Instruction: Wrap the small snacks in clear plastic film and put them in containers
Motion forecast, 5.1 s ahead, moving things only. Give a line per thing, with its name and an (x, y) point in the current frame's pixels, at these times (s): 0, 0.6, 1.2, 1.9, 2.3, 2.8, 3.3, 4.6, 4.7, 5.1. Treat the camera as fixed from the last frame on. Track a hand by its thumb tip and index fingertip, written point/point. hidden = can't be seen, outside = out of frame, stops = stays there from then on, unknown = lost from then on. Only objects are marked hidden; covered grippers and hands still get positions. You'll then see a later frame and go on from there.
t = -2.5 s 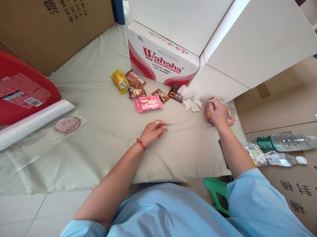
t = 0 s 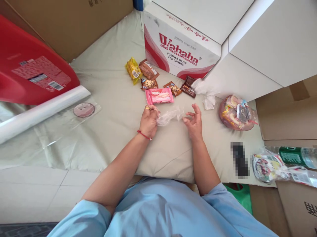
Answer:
clear plastic film sheet: (170, 117) (178, 116) (166, 125) (174, 130) (176, 143) (174, 136) (174, 138) (170, 142) stops
pink wafer packet: (159, 95) (159, 95) (159, 95) (159, 95) (159, 95) (159, 95) (159, 95) (162, 93) (166, 91) (178, 132)
left hand: (159, 107)/(154, 109) (150, 104)/(145, 107) (168, 122)/(166, 115) (152, 116)/(148, 112) (137, 133)/(134, 130) (162, 118)/(161, 120) (161, 127)/(163, 123) (166, 131)/(162, 117) (166, 131)/(162, 117) (162, 128)/(162, 117)
right hand: (184, 118)/(192, 106) (206, 113)/(208, 116) (172, 123)/(173, 115) (196, 155)/(192, 153) (216, 145)/(210, 144) (179, 135)/(177, 126) (180, 133)/(178, 125) (170, 97)/(166, 91) (177, 94)/(174, 88) (184, 127)/(179, 125)

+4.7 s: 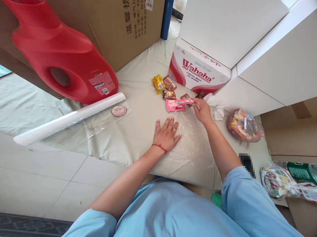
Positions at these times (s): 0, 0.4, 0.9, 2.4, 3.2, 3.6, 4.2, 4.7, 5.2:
clear plastic film sheet: (187, 142) (187, 142) (187, 142) (189, 133) (184, 133) (189, 137) (197, 138) (195, 139) (181, 133)
pink wafer packet: (184, 101) (192, 137) (187, 136) (189, 136) (191, 138) (187, 136) (190, 134) (189, 137) (179, 133)
left hand: (181, 135)/(178, 123) (179, 132)/(179, 123) (179, 133)/(178, 123) (167, 128)/(169, 125) (188, 141)/(192, 138) (166, 126)/(169, 125) (190, 137)/(191, 137) (190, 146)/(193, 138) (186, 153)/(189, 148)
right hand: (194, 104)/(191, 99) (198, 132)/(193, 131) (187, 140)/(185, 131) (204, 123)/(201, 121) (192, 133)/(188, 133) (191, 145)/(182, 140) (190, 145)/(183, 142) (205, 140)/(205, 140) (182, 130)/(180, 130)

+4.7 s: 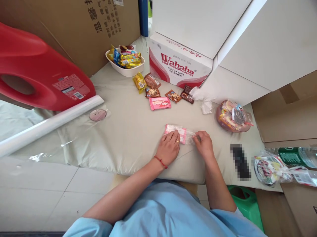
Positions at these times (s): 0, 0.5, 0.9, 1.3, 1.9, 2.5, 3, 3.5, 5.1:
clear plastic film sheet: (181, 135) (166, 131) (171, 130) (173, 132) (172, 149) (239, 108) (239, 110) (250, 118) hidden
pink wafer packet: (176, 134) (165, 131) (171, 130) (173, 132) (172, 149) (239, 108) (239, 110) (250, 118) hidden
pinkish container of wrapped snacks: (234, 117) (234, 117) (234, 117) (234, 117) (234, 117) (234, 117) (234, 114) (244, 122) (255, 103)
left hand: (178, 143)/(181, 134) (173, 151)/(176, 145) (161, 154)/(166, 152) (153, 147)/(154, 141) (163, 151)/(164, 145) (151, 155)/(155, 152) (151, 155)/(155, 153) (150, 156)/(155, 153) (151, 153)/(156, 152)
right hand: (193, 135)/(194, 135) (167, 127)/(165, 128) (162, 137)/(165, 127) (179, 130)/(178, 127) (179, 144)/(175, 139) (250, 103)/(247, 101) (222, 116)/(224, 115) (237, 133)/(238, 131) (246, 113)/(244, 110)

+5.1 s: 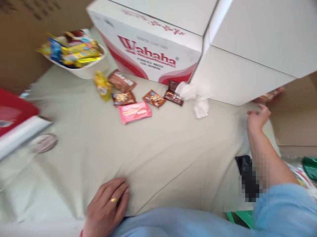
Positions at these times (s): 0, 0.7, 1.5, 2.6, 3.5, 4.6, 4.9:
white plastic bowl: (77, 59) (75, 57) (146, 84) (246, 139) (230, 121) stops
bunch of assorted snack packets: (73, 50) (73, 48) (154, 109) (136, 89) stops
clear plastic film sheet: (201, 108) (201, 108) (201, 108) (201, 108) (183, 116) (167, 142) (165, 137)
left hand: (124, 189)/(130, 187) (83, 80)/(76, 71) (123, 72)/(121, 83) (162, 141)/(168, 143) (164, 133)/(167, 133) (165, 143)/(162, 142) (165, 141)/(165, 140)
right hand: (255, 110)/(252, 106) (214, 156)/(212, 148) (216, 155)/(212, 148) (236, 160)/(233, 153) (185, 125)/(185, 124) (180, 133)/(183, 131) (164, 140)/(168, 135)

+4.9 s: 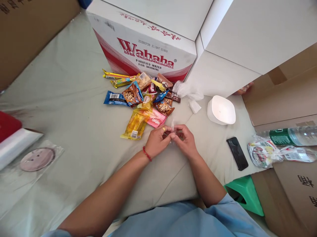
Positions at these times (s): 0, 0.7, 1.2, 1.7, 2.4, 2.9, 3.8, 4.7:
clear plastic film sheet: (173, 131) (186, 132) (184, 126) (181, 132) (170, 130) (179, 130) (176, 146) (187, 143)
large yellow snack packet: (136, 125) (136, 125) (136, 125) (125, 124) (123, 126) (116, 132) stops
left hand: (174, 134)/(173, 134) (172, 129)/(168, 123) (163, 122)/(158, 122) (156, 116)/(152, 118) (150, 111)/(147, 113) (180, 137)/(174, 136) (164, 121)/(158, 122) (164, 129)/(167, 126)
right hand: (174, 133)/(175, 129) (194, 130)/(193, 131) (207, 123)/(207, 124) (219, 132)/(220, 131) (180, 138)/(180, 141) (186, 136)/(187, 138) (207, 137)/(208, 139) (218, 143)/(215, 140)

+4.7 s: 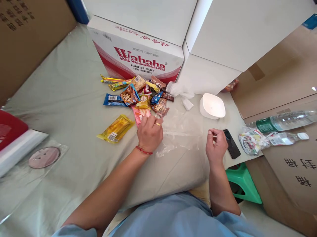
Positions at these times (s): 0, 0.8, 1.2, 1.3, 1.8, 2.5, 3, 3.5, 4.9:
clear plastic film sheet: (181, 135) (178, 145) stops
pink wafer packet: (141, 115) (141, 115) (135, 113) (133, 113) (182, 134) (175, 133) (178, 134) stops
yellow-green candy bar: (119, 86) (119, 86) (119, 86) (119, 86) (119, 86) (119, 86) (116, 86) (124, 71) (182, 132)
left hand: (160, 124)/(162, 121) (175, 139)/(176, 129) unknown
right hand: (209, 133)/(206, 131) (173, 130)/(167, 128) (144, 120)/(142, 118) (148, 116)/(146, 114) (191, 129)/(193, 131) (180, 139)/(175, 130) (124, 83)/(124, 85) (126, 81)/(127, 74) (195, 150)/(190, 147)

